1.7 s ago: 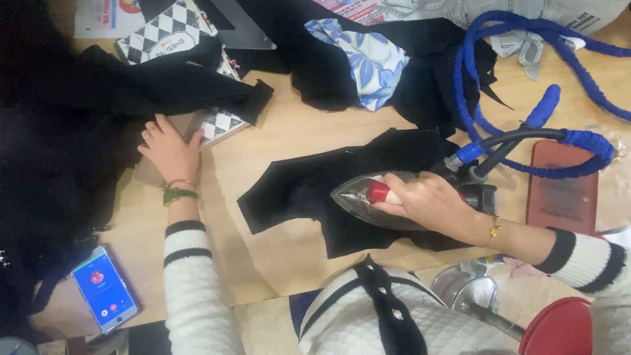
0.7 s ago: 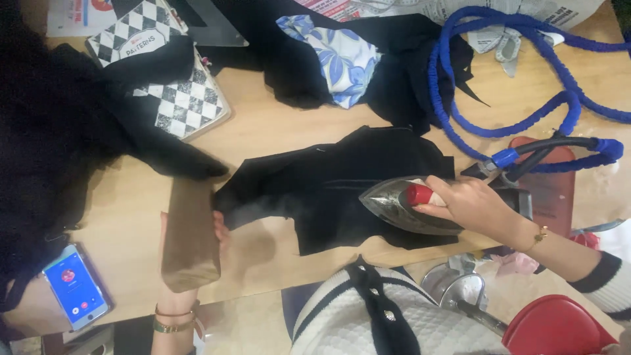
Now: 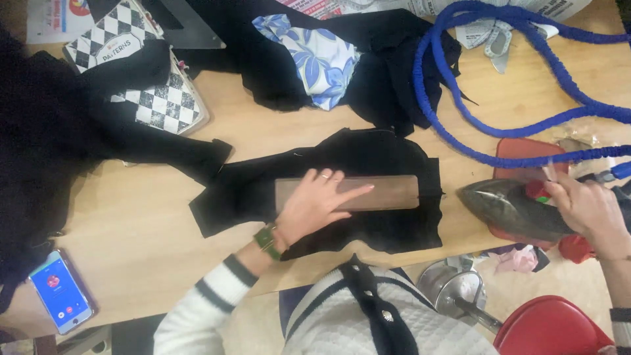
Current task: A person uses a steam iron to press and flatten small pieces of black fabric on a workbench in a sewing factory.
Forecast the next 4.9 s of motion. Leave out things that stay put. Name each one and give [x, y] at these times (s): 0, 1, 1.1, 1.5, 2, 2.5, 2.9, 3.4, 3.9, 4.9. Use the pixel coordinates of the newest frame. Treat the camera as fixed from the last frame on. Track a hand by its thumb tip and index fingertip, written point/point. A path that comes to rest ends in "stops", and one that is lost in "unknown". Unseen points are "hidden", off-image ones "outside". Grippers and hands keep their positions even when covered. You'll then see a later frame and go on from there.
steam iron with red handle and blue hose: [527, 209] [543, 198] stops
wooden clapper block: [347, 193] [146, 185] [134, 196] [128, 197] stops
black fabric garment panel: [335, 173] [335, 173] [335, 173] [321, 201] [332, 198] [332, 190] [336, 186] [317, 194] [306, 199] [273, 206]
left hand: [350, 213]/[369, 181] [171, 187]/[138, 165] [158, 196]/[124, 177] [167, 195]/[138, 178] [276, 161]/[275, 161] [282, 136]/[280, 132] [306, 194]/[289, 166] [277, 145]/[250, 125] [278, 235]/[251, 221] [313, 221]/[302, 191]
right hand: [549, 184]/[553, 180] [436, 158]/[441, 142] [407, 145]/[411, 130] [380, 131]/[380, 127] [399, 120]/[401, 122] [401, 145]/[407, 130] [406, 178]/[405, 165] [358, 240]/[378, 210] [345, 192]/[355, 161] [357, 227]/[356, 215]

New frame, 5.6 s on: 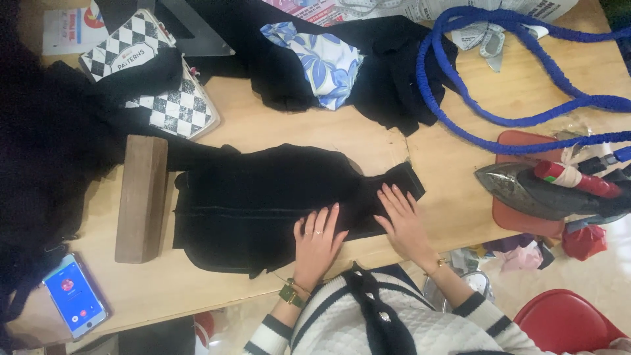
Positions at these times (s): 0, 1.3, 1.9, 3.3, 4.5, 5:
steam iron with red handle and blue hose: [545, 187] [545, 187] [541, 190] [416, 177] [379, 214] [420, 197]
left hand: [346, 231]/[340, 207] [371, 208]/[361, 186] [374, 213]/[360, 189] [357, 230]/[336, 210] [297, 200]/[293, 183] [337, 162]/[335, 156]
right hand: [375, 216]/[377, 193] [412, 187]/[412, 172] [534, 189]/[553, 174] [414, 186]/[427, 166] [362, 241]/[376, 217] [413, 200]/[437, 189]

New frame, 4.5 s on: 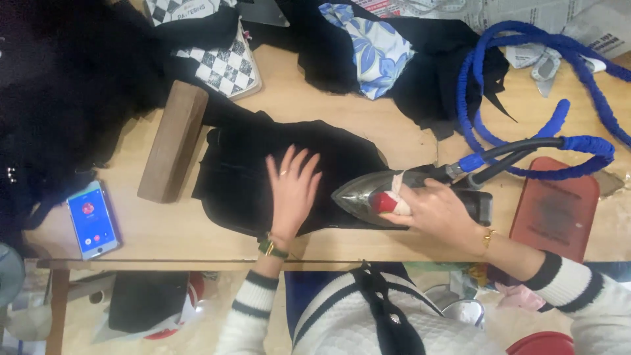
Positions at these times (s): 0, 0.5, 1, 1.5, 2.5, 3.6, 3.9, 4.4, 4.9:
steam iron with red handle and blue hose: [399, 199] [442, 196] [455, 194] [429, 191] [392, 181] [417, 192] [409, 195] [405, 190] [392, 186]
black fabric garment panel: [291, 176] [298, 181] [312, 178] stops
left hand: [320, 173]/[319, 156] [364, 148]/[363, 142] [379, 140]/[377, 131] [314, 171]/[291, 151] [283, 164]/[259, 146] [275, 165]/[258, 146] stops
right hand: [376, 222]/[395, 203] [433, 198]/[459, 192] [448, 204]/[476, 193] [417, 205]/[439, 191] [376, 194]/[396, 175] [410, 210]/[430, 189] [395, 216]/[418, 195] [395, 205]/[415, 186] [370, 193]/[390, 177]

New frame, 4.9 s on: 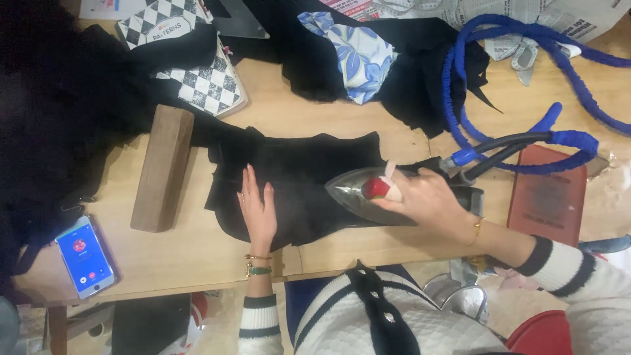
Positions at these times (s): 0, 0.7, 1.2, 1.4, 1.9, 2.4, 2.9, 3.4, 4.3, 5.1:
steam iron with red handle and blue hose: [392, 195] [448, 193] [430, 205] [422, 203] [430, 198] [406, 203] [390, 193] [433, 176] [548, 209] [544, 207]
left hand: [267, 184]/[250, 165] [268, 185]/[249, 166] [270, 185]/[248, 166] [308, 197]/[299, 175] [338, 213]/[338, 187] [309, 210]/[302, 185] [291, 205]/[280, 181] [292, 204]/[280, 181] [305, 242]/[307, 223] [284, 243]/[289, 237]
right hand: [371, 204]/[388, 185] [436, 187]/[461, 182] [418, 219]/[440, 203] [410, 216]/[431, 201] [419, 205]/[437, 188] [388, 217]/[405, 197] [370, 200]/[387, 180] [417, 169]/[440, 158] [552, 190]/[570, 186] [388, 220]/[387, 199]

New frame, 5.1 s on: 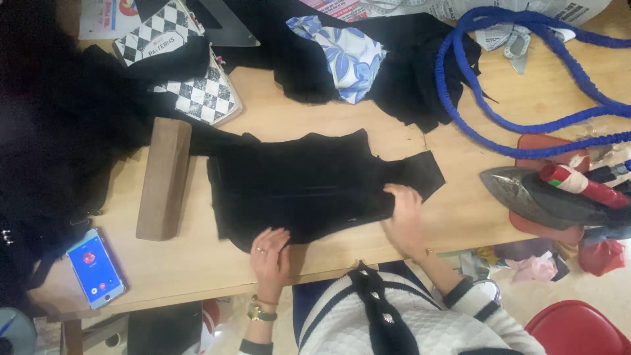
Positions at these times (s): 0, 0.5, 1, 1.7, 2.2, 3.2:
black fabric garment panel: [311, 187] [341, 237] [309, 186] [305, 183] [309, 188] [310, 182]
left hand: [285, 243]/[289, 237] [261, 230]/[264, 229] [241, 158]/[241, 155] [355, 188]/[338, 157] [363, 194]/[346, 163] [348, 194]/[336, 165]
right hand: [388, 215]/[385, 194] [422, 202]/[409, 191] [367, 124]/[363, 107] [371, 164]/[376, 161] [378, 171]/[390, 164] [352, 185]/[349, 161]

